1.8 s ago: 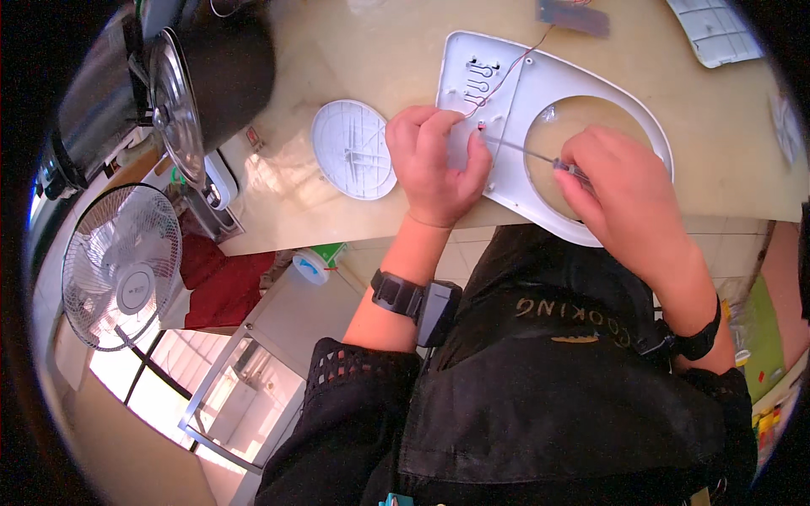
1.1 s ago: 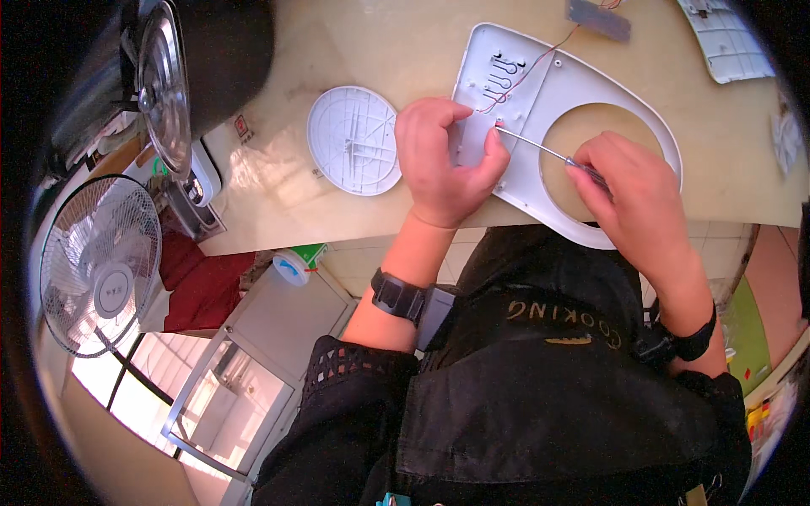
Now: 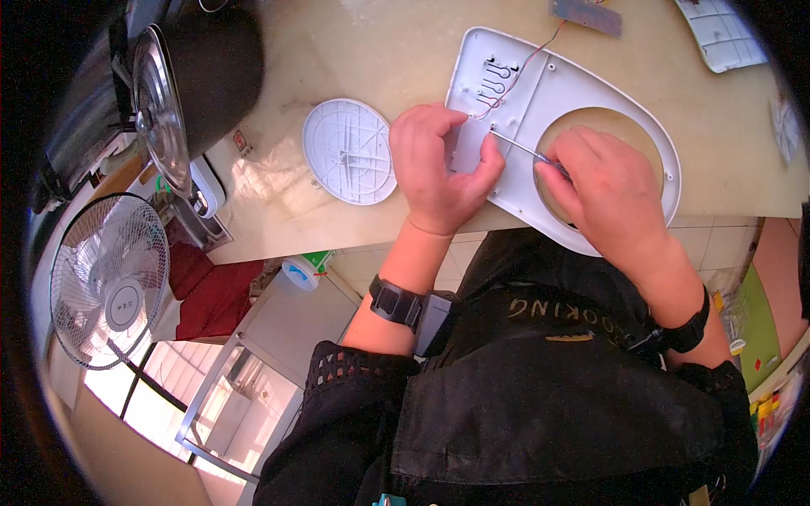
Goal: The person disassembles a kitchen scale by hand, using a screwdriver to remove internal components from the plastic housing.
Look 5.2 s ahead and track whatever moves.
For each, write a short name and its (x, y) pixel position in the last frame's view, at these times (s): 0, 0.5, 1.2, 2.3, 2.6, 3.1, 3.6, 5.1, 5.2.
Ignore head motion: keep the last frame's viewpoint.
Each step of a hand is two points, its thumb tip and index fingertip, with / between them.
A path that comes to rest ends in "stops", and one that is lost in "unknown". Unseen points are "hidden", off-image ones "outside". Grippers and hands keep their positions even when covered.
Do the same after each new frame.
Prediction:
white scale top housing with round opening: (556, 130) (553, 130) (552, 133) (536, 146) (528, 154) stops
small screwdriver with blue handle: (532, 153) (533, 150) (535, 159) (679, 105) stops
small white rectangular display plate: (464, 145) (464, 145) (464, 145) (476, 143) stops
left hand: (485, 139)/(463, 117) (482, 138)/(457, 121) (481, 138)/(455, 123) (485, 158)/(442, 136) (483, 188)/(445, 169) (489, 175)/(459, 164) (487, 174)/(461, 164) (476, 159)/(452, 152) (477, 163)/(453, 149)
right hand: (543, 172)/(562, 160) (551, 172)/(567, 161) (557, 174)/(570, 164) (539, 130)/(506, 101) (518, 125)/(472, 106) (517, 122)/(481, 108) (515, 123)/(484, 109) (511, 127)/(476, 118) (513, 126)/(479, 117)

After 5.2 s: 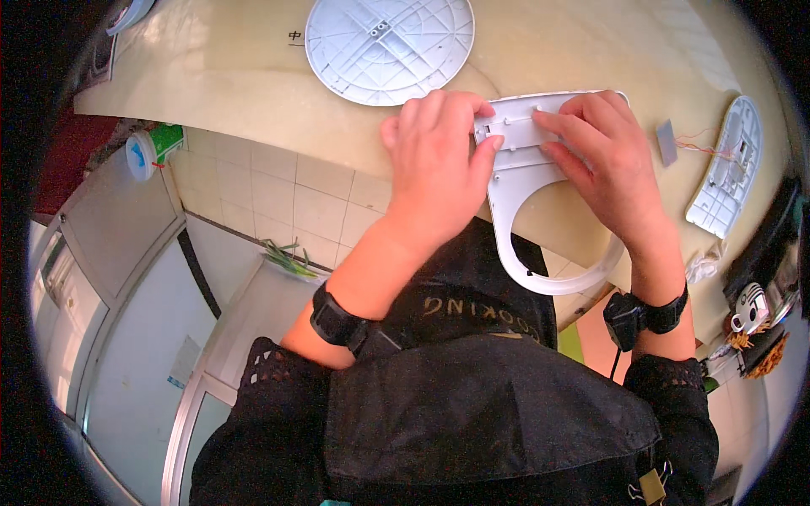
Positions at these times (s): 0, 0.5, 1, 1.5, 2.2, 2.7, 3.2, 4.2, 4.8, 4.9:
left hand: (491, 145)/(485, 119) (478, 141)/(481, 119) (470, 134)/(468, 114) (476, 146)/(472, 117) (488, 153)/(477, 121) (489, 155)/(478, 123) (489, 152)/(477, 117) (478, 138)/(476, 127) (475, 131)/(463, 116) (475, 132)/(462, 118)
right hand: (555, 147)/(545, 120) (555, 144)/(545, 119) (553, 144)/(543, 117) (547, 142)/(539, 116) (549, 149)/(563, 134) (542, 151)/(559, 139) (547, 148)/(551, 116) (558, 148)/(555, 119) (556, 148)/(552, 120) (553, 147)/(548, 119)

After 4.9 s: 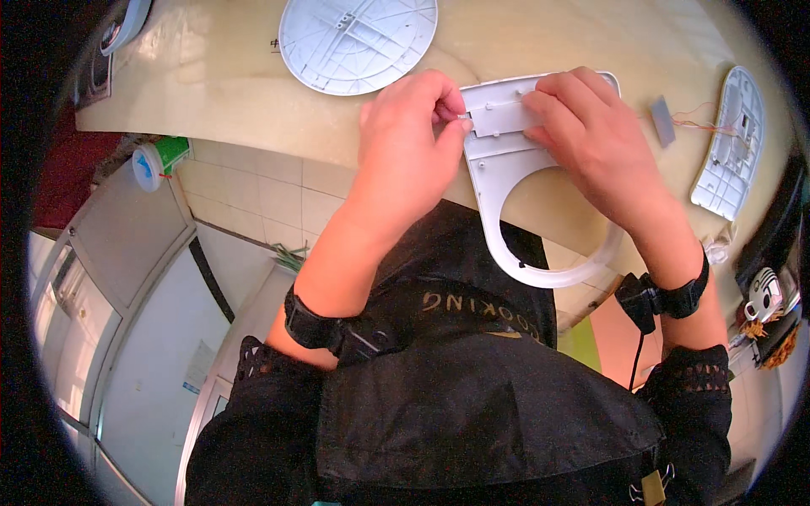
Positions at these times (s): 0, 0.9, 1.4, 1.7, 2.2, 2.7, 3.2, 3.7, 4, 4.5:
white scale top housing with round opening: (548, 168) (544, 170) (544, 172) (548, 171) (548, 167) (551, 130) (554, 124) (559, 107) (572, 86) (647, 89)
white scale base with wired circuit board: (730, 144) (730, 144) (730, 144) (730, 144) (730, 144) (730, 144) (730, 144) (730, 144) (730, 144) (690, 111)
small white rectangular display plate: (504, 118) (522, 117) (532, 119) (560, 120) (634, 146) (623, 150) hidden (775, 221) hidden hidden
left hand: (462, 122)/(448, 109) (464, 119)/(449, 113) (466, 123)/(456, 116) (466, 124)/(457, 117) (460, 111)/(452, 96) (473, 129)/(451, 78) (496, 129)/(482, 92) (501, 114)/(503, 101) (505, 91)/(514, 73) (591, 95)/(590, 70)
right hand: (544, 132)/(534, 103) (559, 130)/(552, 105) (564, 134)/(564, 104) (597, 136)/(597, 105) (643, 179)/(665, 160) (628, 173)/(650, 156) unknown

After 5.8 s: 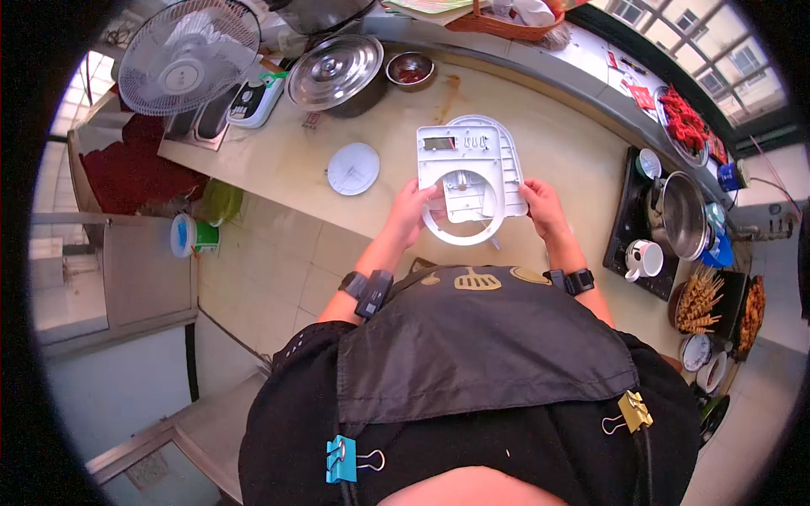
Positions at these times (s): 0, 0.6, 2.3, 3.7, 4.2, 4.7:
white scale top housing with round opening: (459, 180) (424, 189) (226, 280) (190, 272) (174, 251) hidden
round white weighing platter: (353, 168) (353, 168) (393, 174) hidden hidden hidden
white scale base with wired circuit board: (487, 167) (431, 210) (233, 284) (194, 273) (177, 252) hidden
left hand: (434, 185)/(434, 180) (381, 203)/(374, 194) (226, 298)/(228, 292) (190, 287)/(193, 283) (169, 259)/(175, 256) (201, 227)/(209, 225)
right hand: (518, 185)/(512, 185) (471, 198)/(466, 199) (403, 188)/(421, 157) (271, 180)/(277, 182) (273, 219)/(283, 218) (279, 274)/(288, 271)

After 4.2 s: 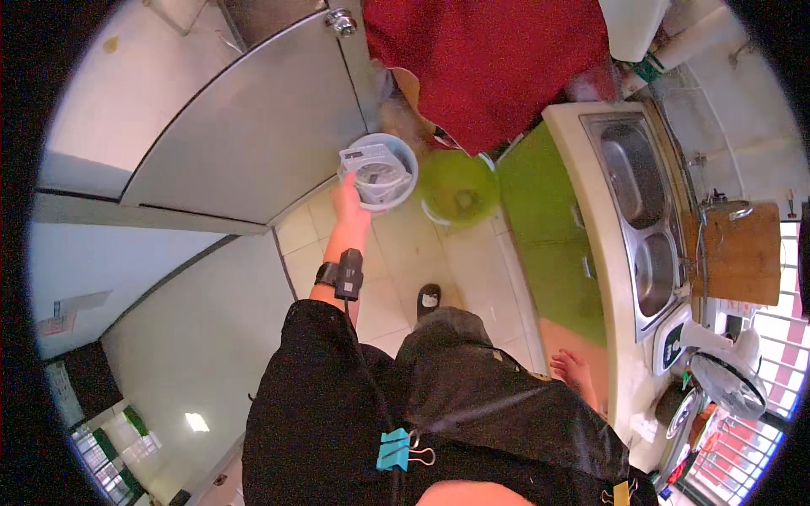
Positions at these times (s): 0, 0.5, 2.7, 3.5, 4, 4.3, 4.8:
left hand: (358, 175)/(363, 173) (513, 274)/(513, 276) (630, 399)/(625, 395) (620, 414)/(617, 409) (633, 393)/(631, 390) (630, 389)/(629, 387) (635, 380)/(635, 377)
right hand: (563, 352)/(560, 349) (518, 385)/(516, 380) (596, 440)/(603, 439) (686, 412)/(686, 408) outside outside outside

